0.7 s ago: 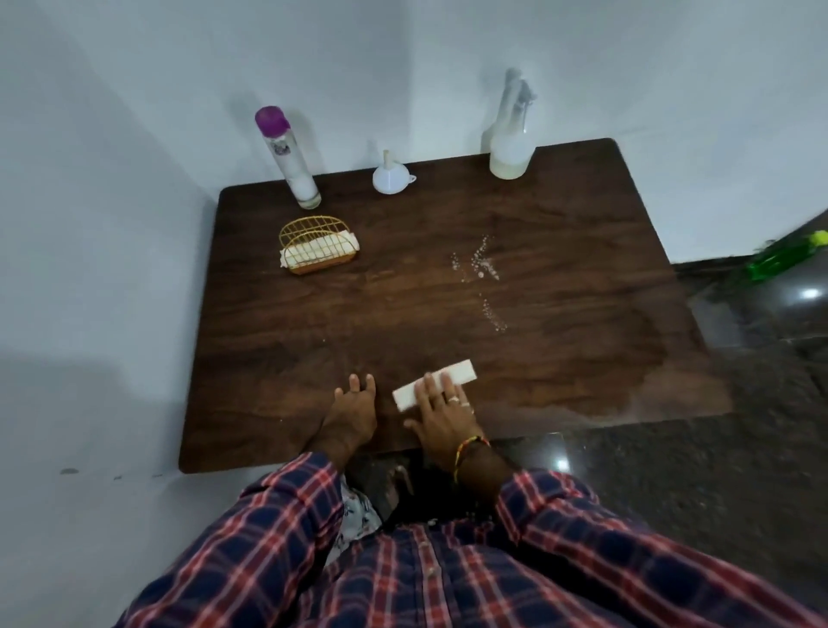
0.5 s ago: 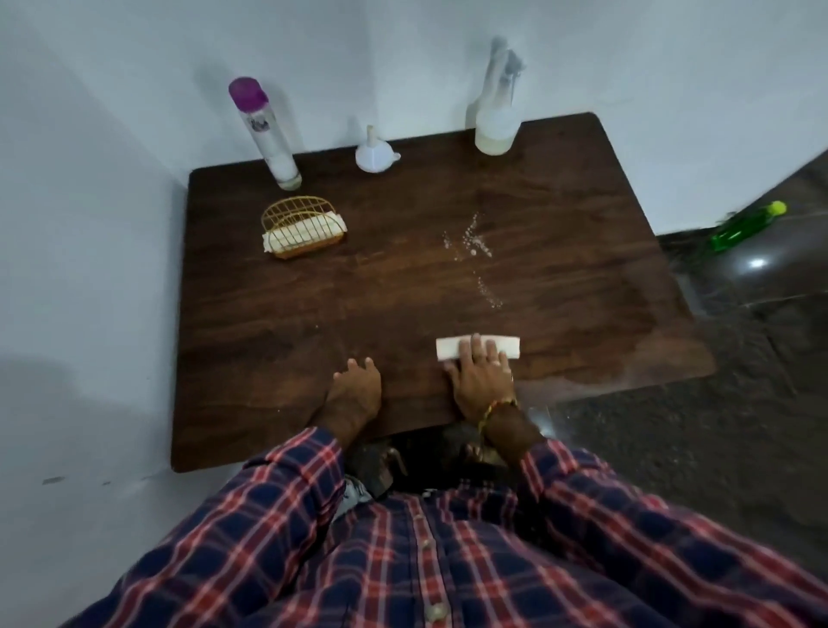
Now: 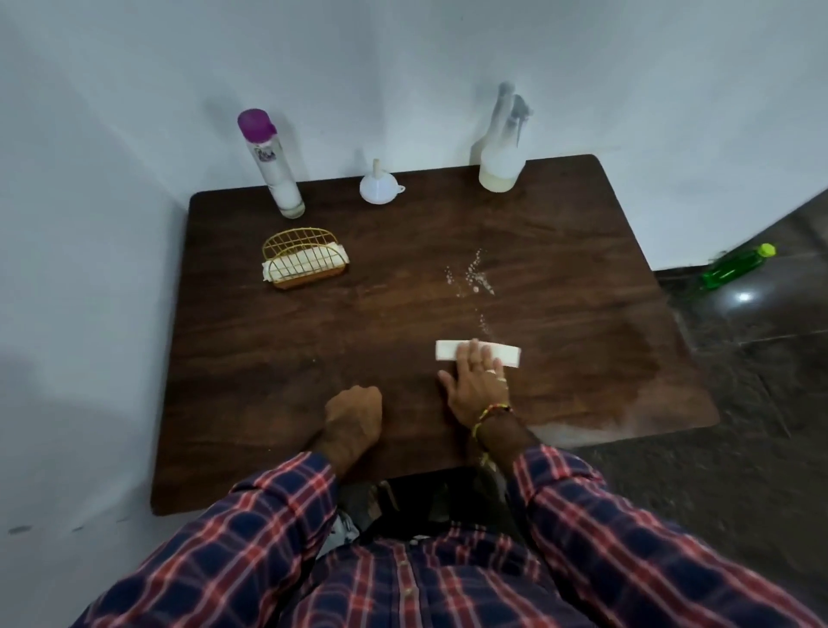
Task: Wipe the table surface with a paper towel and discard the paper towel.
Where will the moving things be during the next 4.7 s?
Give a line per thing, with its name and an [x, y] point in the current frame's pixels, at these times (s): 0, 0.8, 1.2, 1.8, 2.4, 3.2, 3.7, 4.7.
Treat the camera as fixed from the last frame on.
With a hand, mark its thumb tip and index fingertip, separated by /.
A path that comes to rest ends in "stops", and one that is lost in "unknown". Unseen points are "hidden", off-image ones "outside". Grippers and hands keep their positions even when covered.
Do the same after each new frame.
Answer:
folded white paper towel: [477, 352] [466, 293] [497, 256] [464, 270] [455, 296] [508, 280] [521, 301] [405, 331]
left hand: [376, 403]/[369, 403] [398, 343]/[390, 322] [385, 330]/[388, 302] [385, 333]/[390, 304] [387, 332]/[391, 303] [389, 334]/[392, 301] [421, 358]/[413, 330] [348, 448]/[329, 410]
right hand: [441, 375]/[464, 353] [441, 319]/[453, 300] [459, 261]/[483, 262] [440, 291]/[460, 277] [426, 323]/[447, 312] [481, 298]/[501, 292] [499, 323]/[512, 309] [376, 357]/[392, 329]

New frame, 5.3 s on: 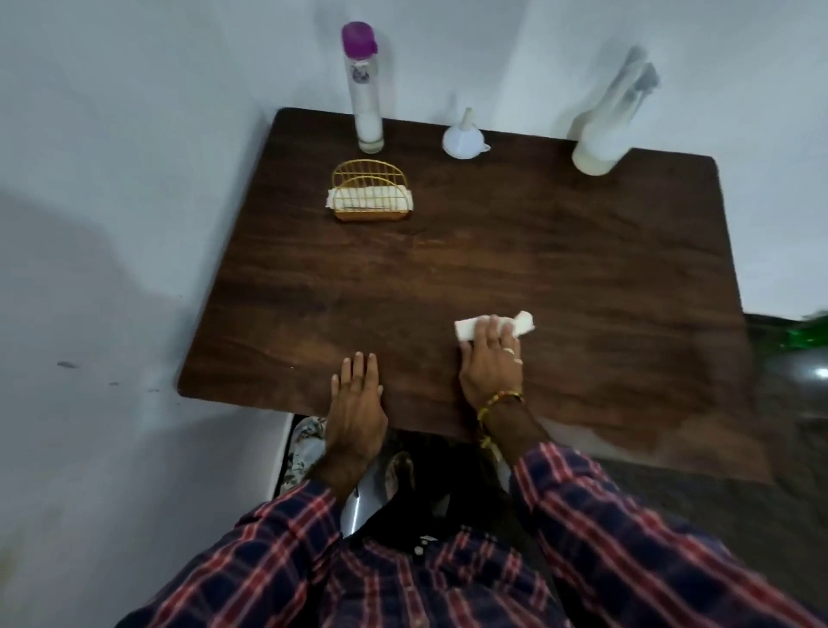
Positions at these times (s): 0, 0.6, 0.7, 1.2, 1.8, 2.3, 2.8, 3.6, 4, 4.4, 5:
folded white paper towel: [494, 326] [529, 364] [513, 386] [506, 413] [678, 355] outside [753, 286] [748, 296] hidden hidden hidden
left hand: [374, 384]/[366, 354] [405, 396]/[411, 365] [416, 395]/[422, 364] [439, 408]/[434, 390] [572, 352]/[568, 317] [733, 290]/[722, 266] [718, 286]/[706, 265] [725, 285]/[710, 268] [623, 301]/[612, 302] [440, 279]/[439, 276] [432, 292]/[421, 280]
right hand: [468, 351]/[488, 342] [495, 388]/[515, 377] [473, 414]/[496, 393] [484, 441]/[481, 434] [705, 350]/[706, 351] outside [763, 283]/[761, 285] [776, 324]/[777, 321] [733, 298]/[713, 313] [565, 282]/[562, 307] [524, 292]/[528, 291]

